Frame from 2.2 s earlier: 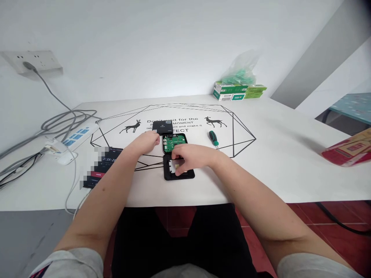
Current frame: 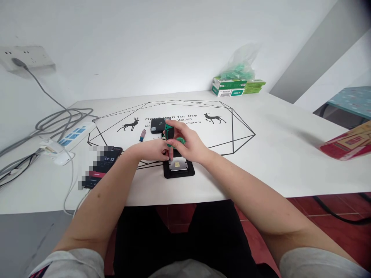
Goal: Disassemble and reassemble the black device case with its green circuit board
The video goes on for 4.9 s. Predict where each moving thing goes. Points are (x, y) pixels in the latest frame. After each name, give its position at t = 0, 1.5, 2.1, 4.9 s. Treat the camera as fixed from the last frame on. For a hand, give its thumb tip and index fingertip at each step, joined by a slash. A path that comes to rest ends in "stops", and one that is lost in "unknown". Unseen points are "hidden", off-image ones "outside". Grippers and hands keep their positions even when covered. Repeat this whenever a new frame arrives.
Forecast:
left hand: (166, 157)/(170, 161) (146, 146)/(149, 144) (151, 143)/(148, 146) (163, 143)/(167, 145)
right hand: (170, 140)/(162, 123) (173, 136)/(171, 126) (171, 135)/(175, 127) (164, 144)/(163, 127)

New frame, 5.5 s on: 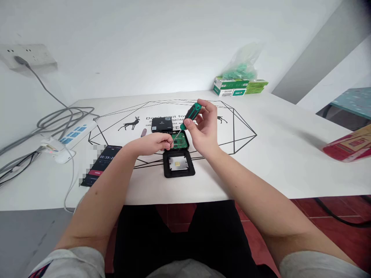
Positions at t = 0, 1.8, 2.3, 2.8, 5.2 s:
green and black screwdriver: (188, 120) (170, 148) (172, 145) (174, 143) (171, 145)
left hand: (169, 145)/(169, 149) (168, 167)/(172, 167) (153, 140)/(155, 142) (156, 142)/(154, 143) (157, 136)/(155, 136)
right hand: (185, 123)/(195, 101) (175, 144)/(166, 136) (177, 139)/(170, 136) (174, 141)/(173, 136) (172, 143)/(167, 137)

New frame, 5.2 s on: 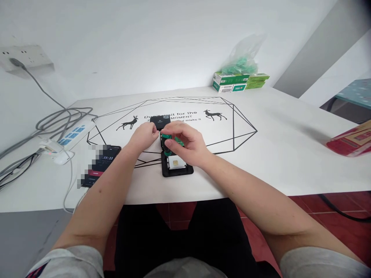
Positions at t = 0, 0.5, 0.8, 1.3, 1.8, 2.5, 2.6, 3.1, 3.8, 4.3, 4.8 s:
green and black screwdriver: (168, 144) (167, 144) (165, 143) (185, 119) (192, 114) (194, 112) (194, 112) (193, 112) (182, 138) (183, 138) (184, 136)
right hand: (168, 142)/(163, 136) (168, 139)/(163, 133) (160, 150)/(159, 135) (180, 123)/(190, 101) (187, 118)/(204, 96) (189, 115)/(204, 94) (189, 116)/(204, 94) (188, 116)/(202, 94) (178, 138)/(176, 126) (181, 138)/(181, 126) (177, 138)/(182, 125)

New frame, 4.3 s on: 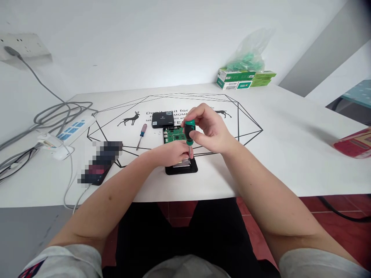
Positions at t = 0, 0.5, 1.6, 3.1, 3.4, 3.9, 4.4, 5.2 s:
left hand: (186, 155)/(191, 160) (186, 158)/(190, 160) (186, 157)/(190, 160) (179, 147)/(177, 152) (180, 147)/(178, 153) (181, 147)/(181, 151) (180, 147)/(177, 153) (180, 147)/(178, 152)
right hand: (187, 135)/(187, 122) (183, 135)/(188, 121) (184, 136)/(185, 124) (189, 122)/(187, 116) (185, 127)/(183, 122) (182, 129)/(182, 119) (186, 124)/(194, 119) (186, 126)/(189, 122)

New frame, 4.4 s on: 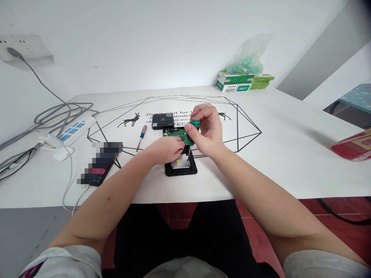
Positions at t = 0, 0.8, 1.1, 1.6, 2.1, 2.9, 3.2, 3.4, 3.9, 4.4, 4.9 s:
green and black screwdriver: (193, 134) (192, 134) (189, 136) (191, 134) (191, 133) (189, 135) (188, 136) (189, 137) (187, 137) (192, 135) (209, 129)
left hand: (179, 149)/(177, 154) (179, 148)/(177, 153) (179, 149)/(177, 154) (180, 149)/(180, 153) (179, 149)/(176, 154) (179, 149)/(178, 153) (183, 153)/(183, 156) (186, 160)/(185, 161) (186, 159)/(184, 162) (187, 163)/(186, 159) (188, 167)/(186, 160)
right hand: (186, 126)/(193, 121) (186, 127)/(189, 124) (184, 127)/(184, 122) (180, 131)/(189, 123) (187, 125)/(197, 125) (182, 130)/(190, 124) (182, 130)/(189, 125) (193, 126)/(187, 126) (190, 127)/(179, 126) (187, 126)/(187, 125) (204, 109)/(204, 107)

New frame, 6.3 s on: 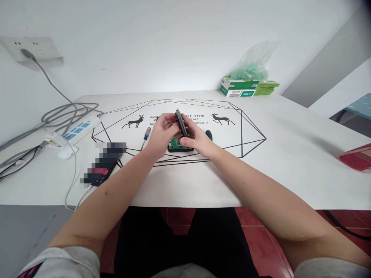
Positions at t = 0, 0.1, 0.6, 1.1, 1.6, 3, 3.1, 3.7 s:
black case cover with metal plate and label: (181, 124) (181, 123) (182, 132) (180, 140) (181, 140) (181, 144) stops
left hand: (183, 123)/(175, 118) (182, 124)/(176, 119) (169, 131)/(169, 122) (168, 135)/(173, 129) (172, 136)/(176, 133) (157, 135)/(156, 139) (158, 136)/(156, 140) (170, 134)/(173, 138)
right hand: (178, 140)/(177, 113) (179, 138)/(178, 112) (183, 149)/(177, 120) (181, 152)/(171, 131) (180, 152)/(173, 133) (182, 139)/(184, 129) (188, 126)/(191, 125) (187, 126)/(189, 130)

